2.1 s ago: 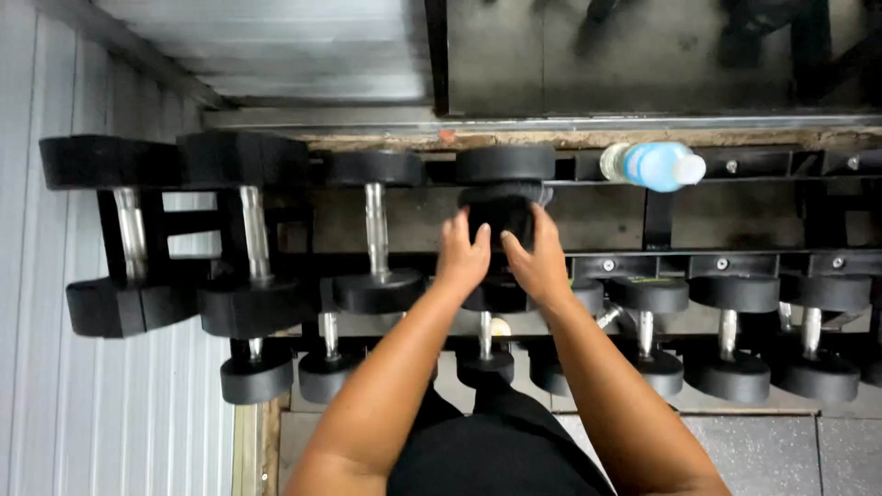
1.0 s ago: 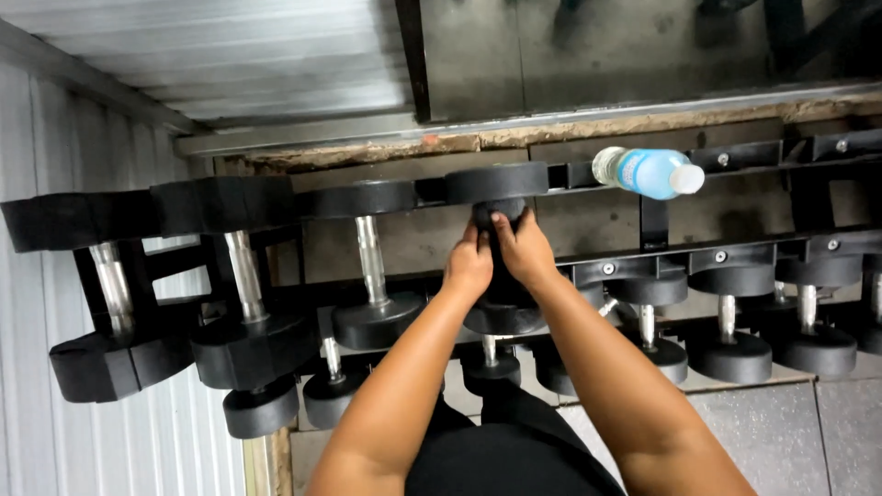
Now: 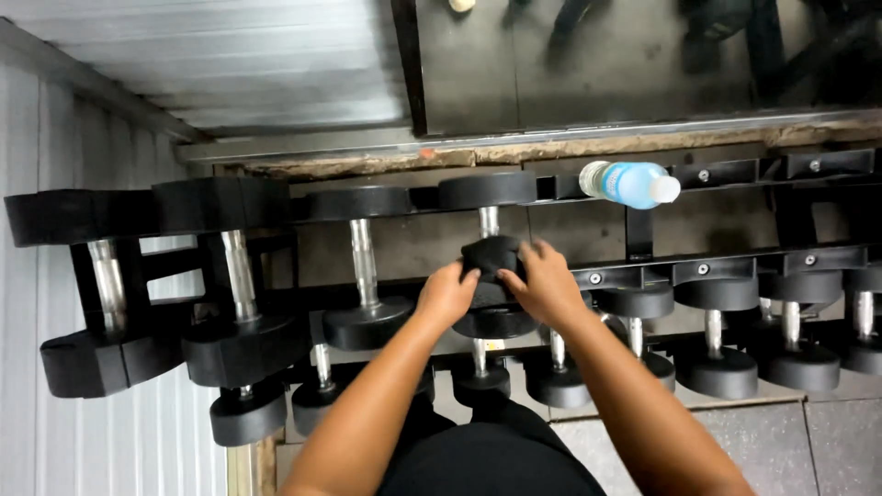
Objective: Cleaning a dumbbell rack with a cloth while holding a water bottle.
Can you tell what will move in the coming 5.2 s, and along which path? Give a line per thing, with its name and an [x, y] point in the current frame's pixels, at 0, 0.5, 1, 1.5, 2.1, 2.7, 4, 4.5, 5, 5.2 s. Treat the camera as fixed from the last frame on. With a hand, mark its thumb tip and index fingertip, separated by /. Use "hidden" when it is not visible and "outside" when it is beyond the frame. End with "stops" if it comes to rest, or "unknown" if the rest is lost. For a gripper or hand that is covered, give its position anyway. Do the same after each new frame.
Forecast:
dark gray cloth: [492, 262] [525, 236] [511, 261] [529, 252] [521, 259] [513, 265] [543, 182] [457, 191] [494, 254] [546, 217]
left hand: [477, 270]/[466, 269] [506, 190]/[464, 149] [516, 197]/[473, 160] [518, 188]/[477, 150] [477, 225]/[454, 198] [494, 304]/[467, 268] [466, 200]/[447, 177] [434, 178]/[417, 148] [491, 194]/[430, 158] [501, 201]/[432, 162]
right hand: [501, 275]/[524, 254] [515, 246]/[524, 225] [495, 228]/[479, 237] [520, 279]/[526, 262] [451, 302]/[448, 287] [534, 280]/[524, 263] [531, 199]/[534, 189] [455, 264]/[443, 250] [515, 277]/[494, 239] [562, 224]/[562, 208]

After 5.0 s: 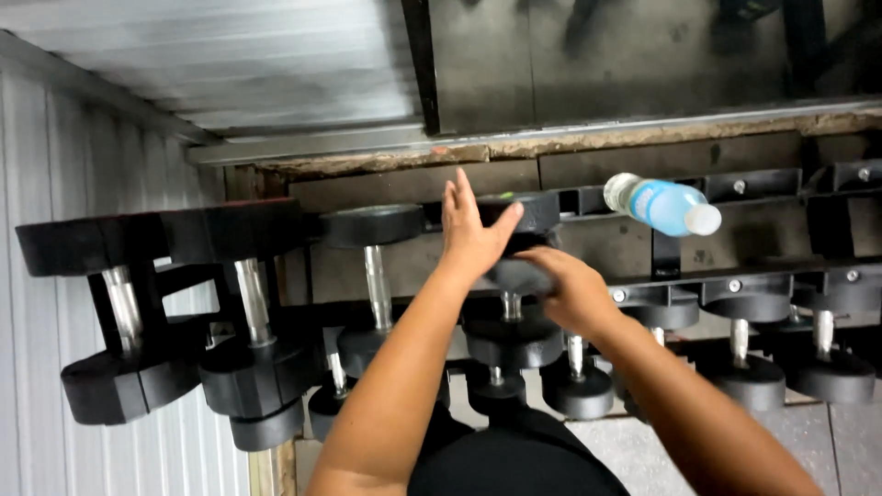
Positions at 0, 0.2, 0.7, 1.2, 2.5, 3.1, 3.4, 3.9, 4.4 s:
dark gray cloth: [521, 273] [577, 236] [490, 209] [506, 166] [604, 255] [585, 289] [618, 287] [629, 299] [617, 290]
left hand: [519, 209]/[453, 169] [529, 216]/[455, 174] [536, 254]/[435, 207] [541, 220]/[451, 170] [460, 293]/[454, 269] [558, 324]/[555, 310] [547, 334]/[547, 328] [533, 334]/[523, 323] [516, 319]/[540, 313]
right hand: [543, 297]/[521, 257] [596, 244]/[595, 226] [494, 210]/[502, 217] [509, 174]/[516, 185] [636, 251]/[616, 242] [553, 317]/[576, 292] [607, 325]/[601, 294] [616, 328]/[612, 298] [597, 320]/[603, 287]

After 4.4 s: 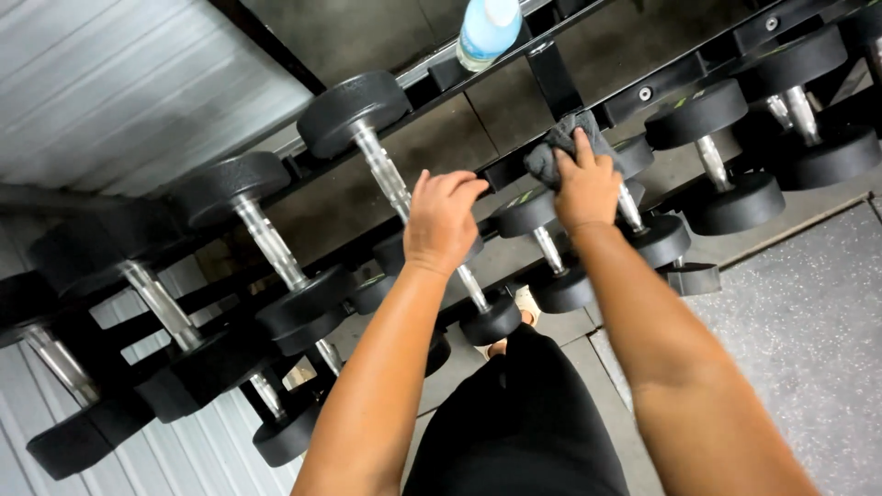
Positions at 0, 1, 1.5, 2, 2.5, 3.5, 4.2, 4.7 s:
dark gray cloth: [565, 149] [477, 206] [511, 228] [598, 149] [580, 164] [688, 158] [496, 56] [539, 36]
water bottle with blue label: [488, 30] [488, 30] [488, 30] [488, 30] [488, 30] [514, 8] [494, 102] [499, 90]
left hand: [466, 205]/[483, 188] [456, 202]/[471, 177] [462, 194]/[475, 174] [570, 193]/[564, 177] [578, 175]/[570, 157] [515, 51]/[458, 49] [535, 157]/[491, 155] [542, 149]/[491, 141]
right hand: [563, 187]/[552, 153] [464, 225]/[478, 190] [521, 249]/[510, 224] [586, 171]/[603, 134] [592, 186]/[581, 161] [702, 163]/[683, 149] [487, 90]/[477, 79] [546, 53]/[543, 55]

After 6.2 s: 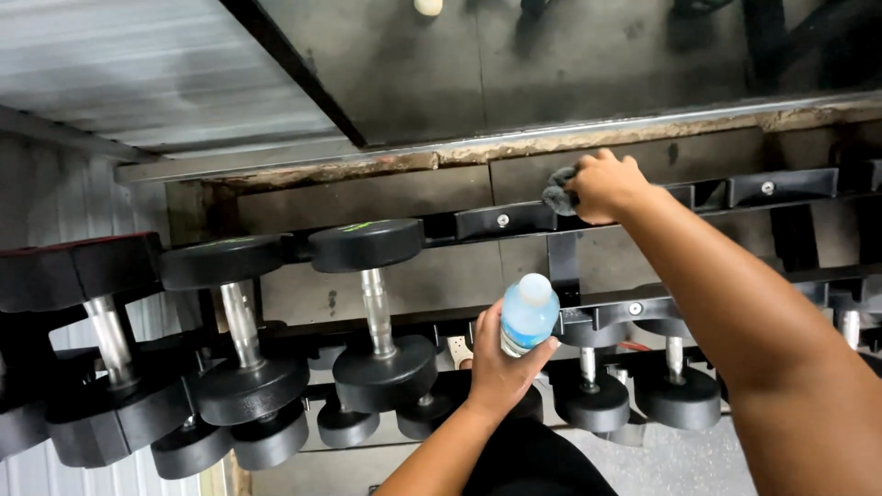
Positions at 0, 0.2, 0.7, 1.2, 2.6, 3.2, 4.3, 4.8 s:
dark gray cloth: [565, 192] [563, 187] [560, 186] [567, 187] [629, 247] [607, 324] [562, 459] [561, 483]
water bottle with blue label: [528, 316] [523, 319] [515, 306] [517, 308] [544, 341] [524, 385] [526, 490] outside
left hand: [554, 345]/[514, 302] [545, 344]/[509, 302] [539, 333]/[500, 295] [540, 339]/[505, 294] [559, 379]/[534, 333] [543, 418]/[513, 375] outside/[529, 460] outside/[530, 472]
right hand: [587, 210]/[564, 193] [571, 201]/[560, 187] [577, 217]/[565, 212] [589, 213]/[571, 193] [643, 265]/[637, 241] [589, 359]/[593, 328] [571, 471]/[559, 438] [557, 494]/[535, 459]

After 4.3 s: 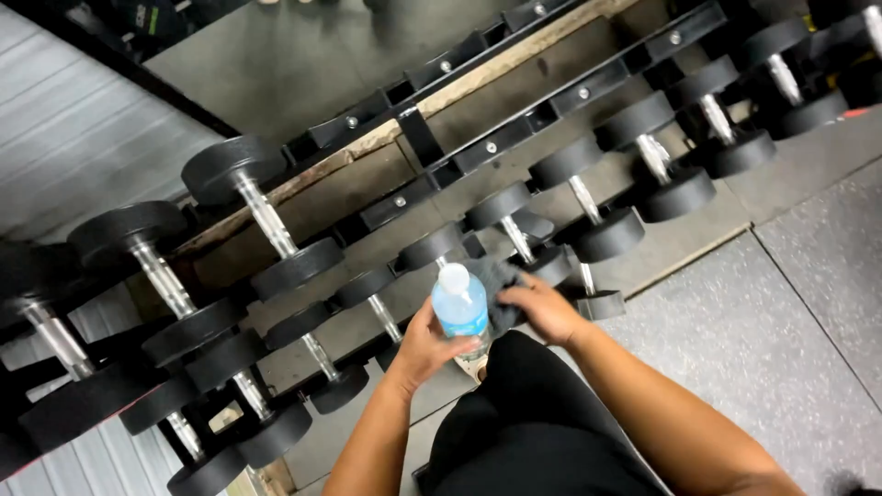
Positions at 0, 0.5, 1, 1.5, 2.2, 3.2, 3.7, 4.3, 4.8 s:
dark gray cloth: [496, 289] [501, 305] [568, 216] [571, 182] [549, 146] [528, 177] [531, 184] [520, 206] outside
water bottle with blue label: [460, 309] [460, 314] [518, 260] [542, 209] [520, 181] [488, 225] [477, 255] [483, 232] [487, 168]
left hand: [475, 342]/[459, 291] [470, 349]/[466, 303] [533, 283]/[504, 252] [563, 218]/[530, 220] [540, 202]/[505, 181] [514, 245]/[474, 224] [502, 274]/[459, 253] [504, 252]/[466, 226] [510, 187]/[470, 161]
right hand: [505, 291]/[490, 277] [497, 311]/[476, 301] [572, 227]/[555, 221] [575, 193]/[566, 195] [554, 175]/[549, 139] [523, 200]/[527, 166] [527, 200]/[529, 164] [535, 210]/[519, 187] [537, 24]/outside

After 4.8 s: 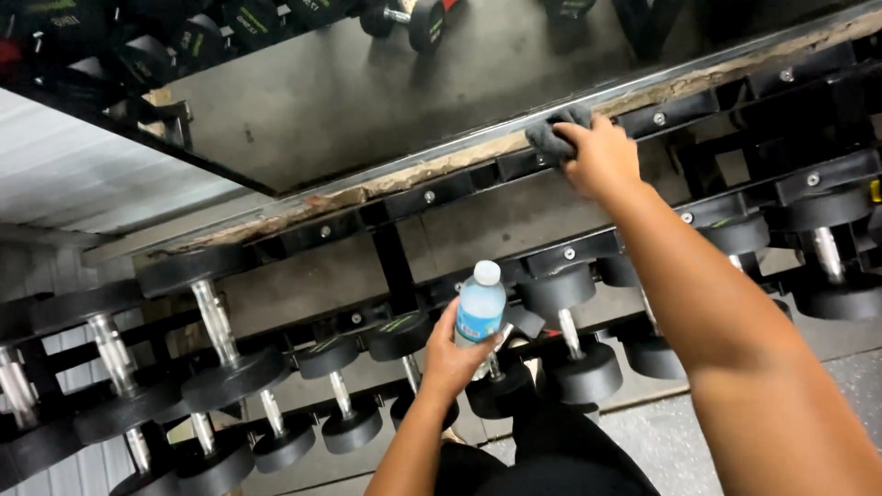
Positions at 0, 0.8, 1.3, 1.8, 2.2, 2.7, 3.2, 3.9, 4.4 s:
dark gray cloth: [557, 135] [558, 137] [453, 159] [446, 157] [528, 162] [659, 233] [583, 263] [496, 399] [547, 421]
water bottle with blue label: [480, 309] [496, 254] [454, 284] [442, 299] [468, 295] [544, 325] [526, 360] [435, 409] [511, 465]
left hand: [499, 338]/[465, 294] [518, 280]/[484, 244] [479, 304]/[441, 272] [468, 320]/[421, 293] [492, 321]/[457, 285] [558, 362]/[536, 313] [542, 397]/[524, 347] [441, 434]/[442, 397] outside/[527, 451]
right hand: [561, 162]/[556, 125] [532, 156]/[535, 154] [471, 172]/[461, 150] [459, 179]/[457, 149] [528, 185]/[540, 155] [653, 263]/[654, 238] [581, 302]/[573, 279] [497, 414]/[507, 385] [561, 457]/[553, 419]

